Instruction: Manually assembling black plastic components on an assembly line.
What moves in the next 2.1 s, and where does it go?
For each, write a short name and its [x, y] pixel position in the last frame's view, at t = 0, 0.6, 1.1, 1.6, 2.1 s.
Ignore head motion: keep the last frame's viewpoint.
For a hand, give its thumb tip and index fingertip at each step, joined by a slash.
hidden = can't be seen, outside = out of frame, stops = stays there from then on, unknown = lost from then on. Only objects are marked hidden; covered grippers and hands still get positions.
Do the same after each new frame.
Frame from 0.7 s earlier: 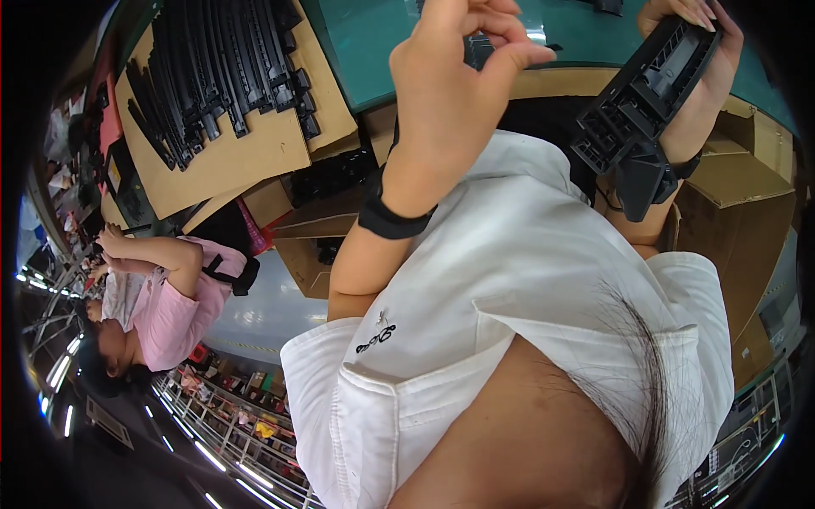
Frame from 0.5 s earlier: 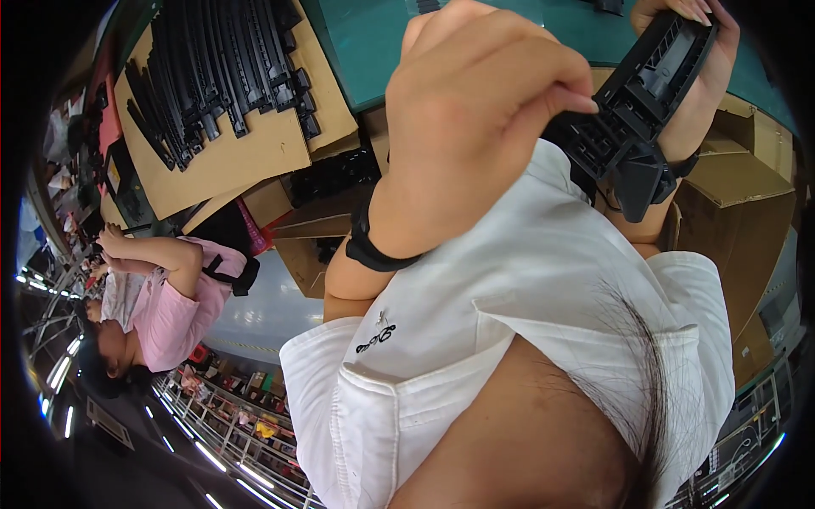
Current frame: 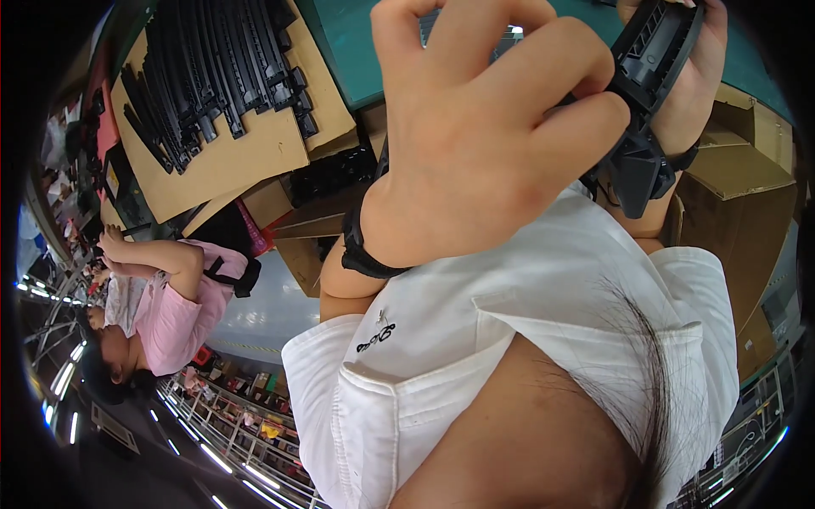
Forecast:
left hand: [533, 76]/[539, 46] [568, 88]/[569, 54] [577, 99]/[573, 59] [575, 96]/[571, 49] [631, 138]/[610, 118]

